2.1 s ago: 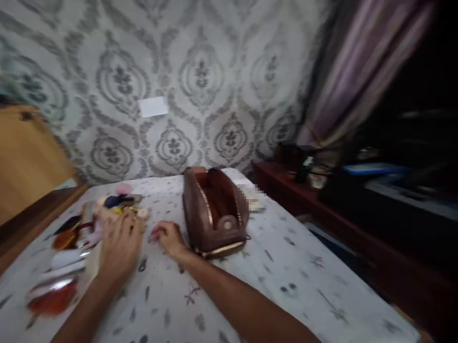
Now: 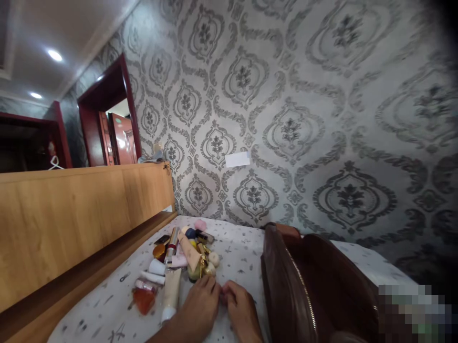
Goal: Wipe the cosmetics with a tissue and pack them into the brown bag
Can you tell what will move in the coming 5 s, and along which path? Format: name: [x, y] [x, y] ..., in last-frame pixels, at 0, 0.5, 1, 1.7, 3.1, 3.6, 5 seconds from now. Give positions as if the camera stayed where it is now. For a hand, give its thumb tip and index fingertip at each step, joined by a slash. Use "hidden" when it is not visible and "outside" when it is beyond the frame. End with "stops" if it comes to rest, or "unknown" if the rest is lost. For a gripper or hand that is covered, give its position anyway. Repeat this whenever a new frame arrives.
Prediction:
long peach tube: [188, 250] [188, 250] [188, 250] [188, 250] [188, 250] [188, 250] [172, 239]
right hand: [230, 297]/[222, 301] [227, 301]/[219, 296] [224, 301]/[218, 293] [227, 300]/[217, 296] [223, 301]/[216, 292] [227, 299]/[217, 296] [224, 296]/[214, 298]

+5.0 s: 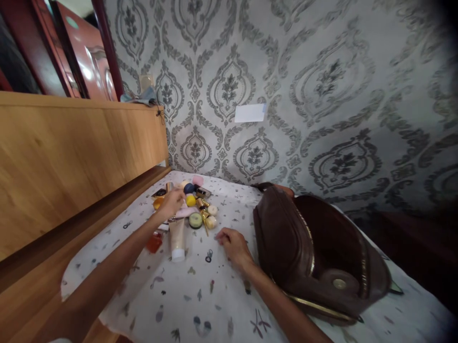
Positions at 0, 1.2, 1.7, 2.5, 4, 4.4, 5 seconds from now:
gold square compact with black round label: [160, 192] [160, 192] [161, 192] [172, 196] [222, 250] stops
long peach tube: [172, 193] hidden [143, 229] stops
silver and red cosmetic bottle: [170, 197] [170, 197] [170, 197] hidden hidden [156, 187] [156, 187]
pale pink tube: [185, 212] [185, 212] [185, 212] [185, 212] [185, 212] [183, 213] [191, 219]
left hand: [187, 197]/[185, 199] [150, 205]/[154, 203] [167, 196]/[168, 192] [181, 206]/[174, 190] unknown
right hand: [224, 239]/[216, 240] [223, 243]/[214, 241] [225, 243]/[215, 241] [220, 227]/[210, 229] [230, 237]/[216, 232] stops

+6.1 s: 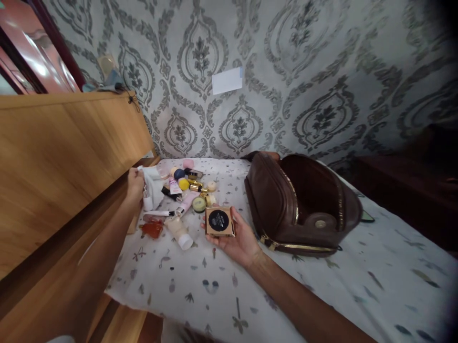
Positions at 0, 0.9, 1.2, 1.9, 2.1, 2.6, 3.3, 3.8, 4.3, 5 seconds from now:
gold square compact with black round label: [220, 221] [218, 221] [213, 222] [229, 231] [234, 234] [244, 237] [244, 237] [246, 239] [244, 238] [230, 244]
white tissue: [152, 187] [146, 203] [184, 207] [228, 217] [225, 221] [239, 222] [237, 223] [238, 224] [238, 223] [236, 221]
left hand: [145, 166]/[145, 168] [146, 181]/[139, 183] [177, 187]/[175, 184] [218, 208]/[222, 199] [201, 210]/[204, 201] [188, 236]/[194, 224] [207, 207]/[216, 197] [210, 201]/[210, 196] [216, 196]/[218, 192] [225, 217]/[224, 221]

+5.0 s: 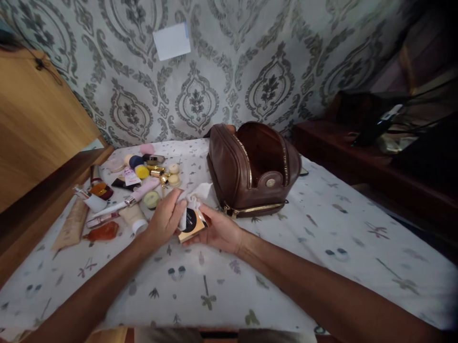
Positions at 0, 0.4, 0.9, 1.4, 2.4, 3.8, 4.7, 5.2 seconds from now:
gold square compact with black round label: [191, 223] [190, 212] [197, 206] [190, 220] [196, 206] hidden [192, 205] [186, 207]
white tissue: [195, 197] [180, 200] [193, 216] [174, 210] [196, 219] [188, 211] [168, 205] [161, 209]
left hand: [182, 195]/[182, 201] [175, 193]/[172, 204] [196, 216]/[183, 233] [177, 198]/[161, 215] [199, 227]/[189, 235] [183, 209]/[185, 210] [173, 194]/[163, 206] [165, 185]/[163, 196]
right hand: [193, 198]/[179, 212] [199, 191]/[179, 207] [198, 193]/[177, 215] [199, 195]/[175, 216] [199, 192]/[185, 203] unknown

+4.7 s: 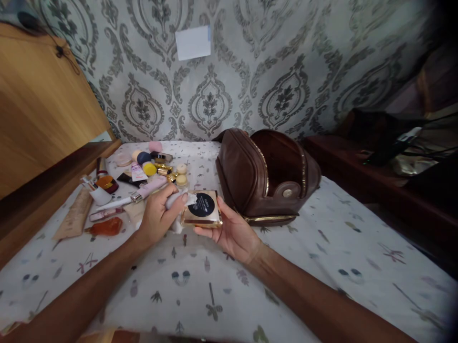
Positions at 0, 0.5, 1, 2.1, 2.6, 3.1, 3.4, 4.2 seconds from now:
gold square compact with black round label: [203, 208] [197, 210] [194, 206] [200, 205] [201, 198] [205, 195] [200, 198] [211, 193]
white tissue: [180, 206] [171, 210] [171, 204] [181, 202] [179, 202] [195, 203] [201, 211] [182, 213]
left hand: [185, 195]/[173, 207] [178, 185]/[174, 196] [177, 185]/[174, 191] [185, 197]/[185, 196] [185, 202]/[186, 201] [194, 211]/[197, 210] [201, 222]/[207, 220] [188, 200]/[188, 199]
right hand: [212, 196]/[200, 199] [209, 200]/[200, 198] [208, 203]/[207, 199] [205, 210]/[204, 197] [210, 203]/[210, 202] [218, 192]/[205, 196] [215, 200]/[209, 200] [223, 189]/[205, 193]

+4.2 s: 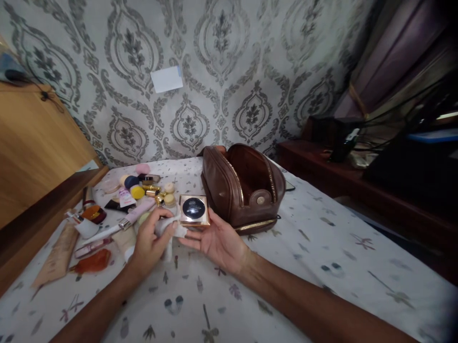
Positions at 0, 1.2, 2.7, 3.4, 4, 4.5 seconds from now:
gold square compact with black round label: [194, 210] [185, 221] [185, 225] [190, 225] [186, 221] [183, 222]
white tissue: [167, 234] [159, 232] [166, 235] [174, 237] [169, 253] [170, 254]
left hand: [173, 220]/[173, 219] [163, 208]/[163, 208] [171, 221]/[173, 222] [183, 232]/[187, 217] [183, 225]/[181, 228] [180, 228]/[178, 231]
right hand: [204, 205]/[189, 211] [186, 235]/[189, 210] [182, 243]/[194, 204] [200, 212]/[191, 220] [205, 207]/[185, 220] [188, 230]/[193, 227]

